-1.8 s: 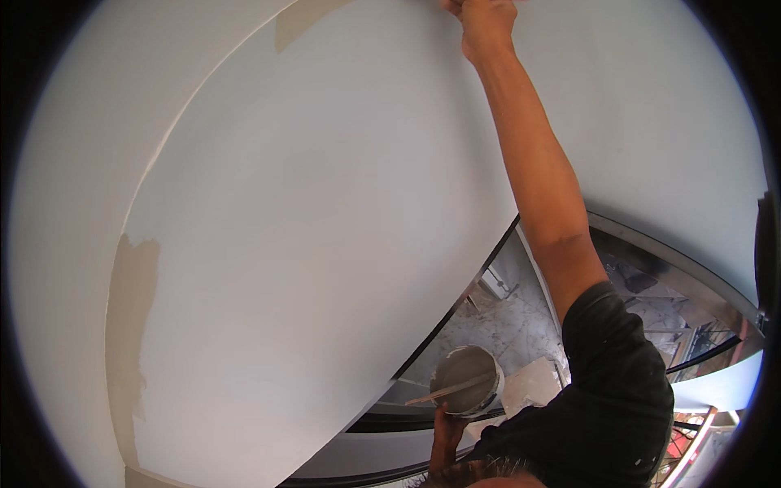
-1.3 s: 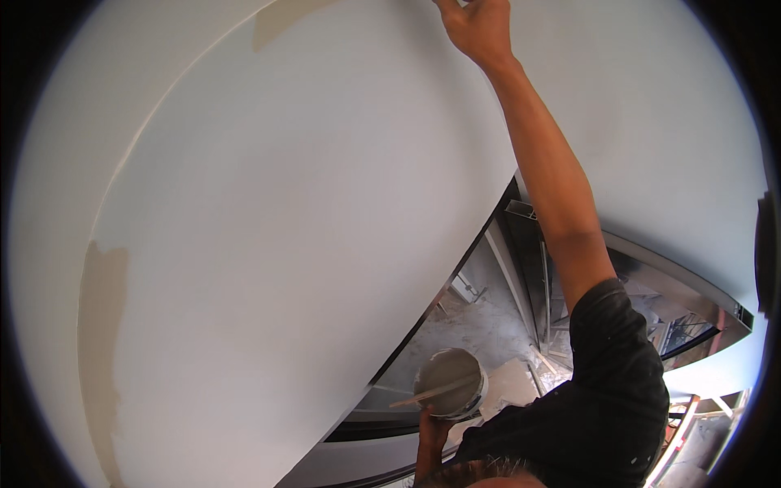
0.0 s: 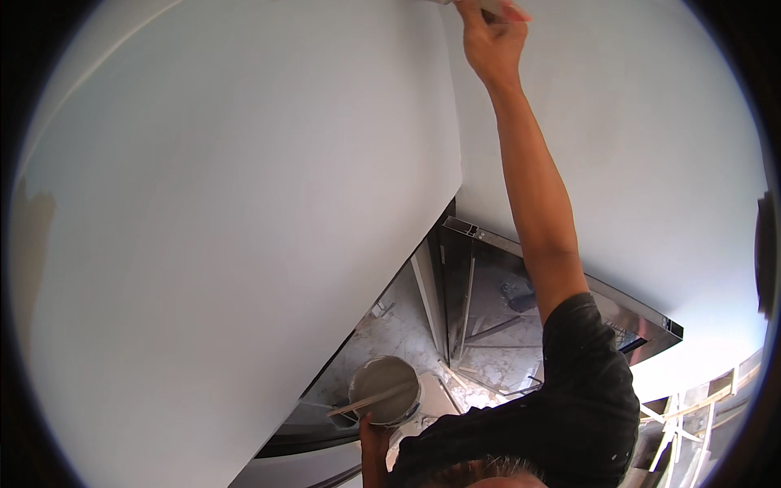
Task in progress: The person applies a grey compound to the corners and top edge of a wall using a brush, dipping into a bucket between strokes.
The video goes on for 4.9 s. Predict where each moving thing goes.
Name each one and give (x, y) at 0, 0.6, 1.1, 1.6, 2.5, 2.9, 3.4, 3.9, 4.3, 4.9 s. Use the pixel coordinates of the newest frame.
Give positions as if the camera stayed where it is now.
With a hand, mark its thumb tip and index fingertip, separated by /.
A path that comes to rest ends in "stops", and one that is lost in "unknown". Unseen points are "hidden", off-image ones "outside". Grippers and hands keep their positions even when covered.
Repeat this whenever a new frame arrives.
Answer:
paint brush with red-tipped handle: (492, 7) (502, 2) (473, 23) (456, 340) (413, 372) (411, 376) (420, 374) (433, 374) (454, 286) (354, 51)
small bucket of grey compound with stick: (384, 392) (387, 393) (390, 394) (408, 383) (400, 393) (395, 396) (393, 394) (393, 385) (393, 385) (379, 385)
left hand: (368, 415)/(373, 403) (369, 416)/(375, 404) (373, 418)/(372, 407) (387, 406)/(382, 392) (379, 413)/(376, 396) (373, 416)/(371, 397) (370, 414)/(368, 397) (365, 406)/(367, 393) (364, 402)/(369, 392) (356, 405)/(359, 395)
right hand: outside outside (432, 18)/(432, 18) (463, 334)/(465, 325) (410, 374)/(421, 367) (404, 376)/(415, 370) (420, 372)/(430, 370) (458, 363)/(451, 368) (478, 302)/(482, 299) (396, 54)/(379, 50)

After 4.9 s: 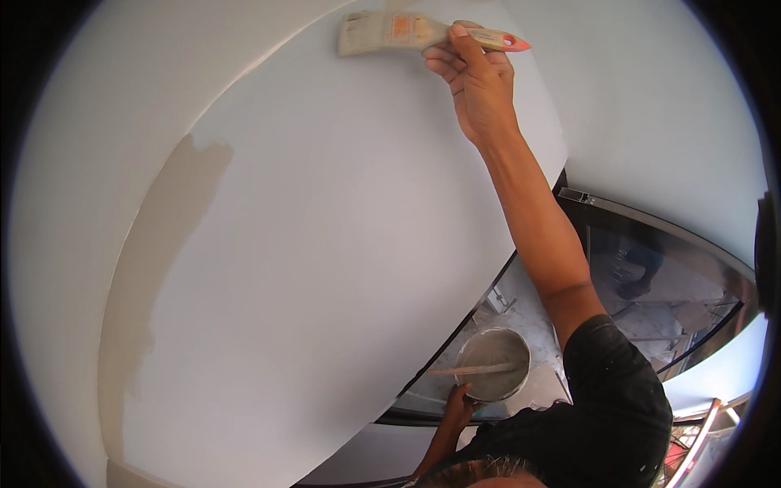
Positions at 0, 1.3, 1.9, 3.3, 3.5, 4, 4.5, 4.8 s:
paint brush with red-tipped handle: (427, 33) (395, 31) (401, 28) (394, 26) (402, 23) (431, 8) (428, 52) (391, 64)
right hand: (460, 28)/(446, 29) (423, 17)/(409, 27) (428, 15)/(415, 23) (423, 13)/(409, 22) (428, 10)/(417, 19) (456, 3)/(449, 9) (442, 76)/(452, 57) (401, 92)/(405, 74)

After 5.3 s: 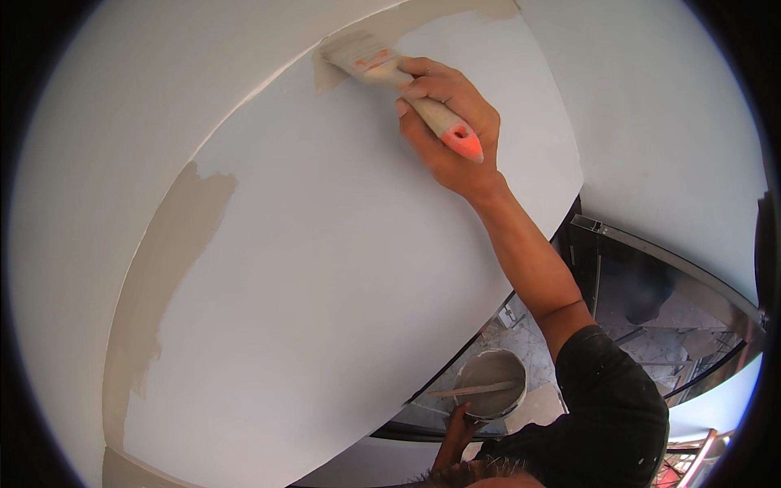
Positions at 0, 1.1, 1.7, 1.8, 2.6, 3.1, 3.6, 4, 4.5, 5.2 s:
paint brush with red-tipped handle: (397, 78) (431, 49) (444, 36) (446, 35) (457, 26) (496, 16) (506, 22) (468, 35) (483, 17) (371, 65)
right hand: (403, 107)/(406, 91) (435, 75)/(439, 54) (452, 57)/(455, 39) (453, 55)/(457, 38) (462, 44)/(466, 29) (497, 32)/(502, 20) (507, 36)/(511, 27) (475, 37)/(476, 33) (485, 4)/(489, 6) (387, 63)/(391, 62)

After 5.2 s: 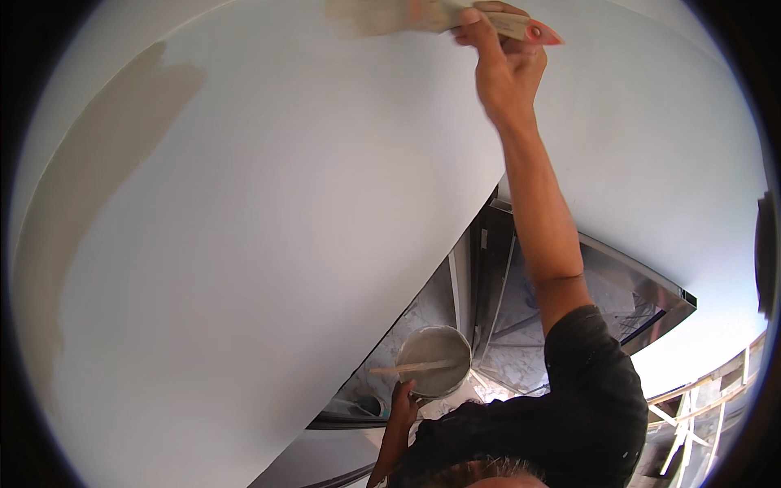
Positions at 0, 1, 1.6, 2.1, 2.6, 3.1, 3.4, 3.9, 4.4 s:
paint brush with red-tipped handle: (442, 16) (484, 337) (473, 331) (479, 328) (478, 329) (507, 327) (502, 324) (503, 127) outside
small bucket of grey compound with stick: (434, 362) (453, 359) (458, 360) (459, 360) (455, 359) (452, 355) (448, 354) (446, 360) (436, 359)
left hand: (411, 382)/(412, 375) (427, 376)/(425, 359) (432, 376)/(431, 360) (433, 376)/(431, 360) (431, 374)/(428, 358) (423, 371)/(424, 358) (417, 372)/(421, 363) (417, 376)/(420, 369) (410, 379)/(410, 373)
right hand: (467, 21)/(455, 22) (484, 337)/(487, 330) (472, 333)/(477, 328) (467, 329)/(486, 329) (469, 329)/(482, 327) (529, 314)/(519, 321) (525, 318)/(515, 319) (547, 143)/(527, 129) outside

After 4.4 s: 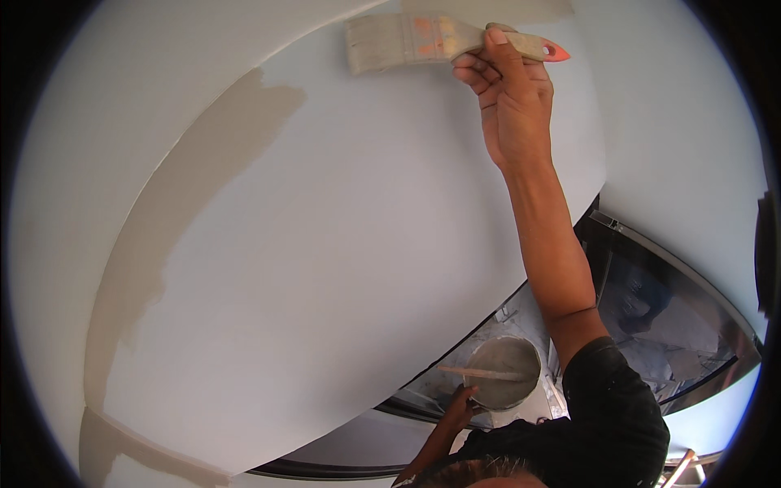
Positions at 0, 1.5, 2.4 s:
paint brush with red-tipped handle: (451, 39) (419, 36) (436, 24)
right hand: (497, 33)/(479, 33) (455, 19)/(447, 19) (469, 9)/(458, 14)

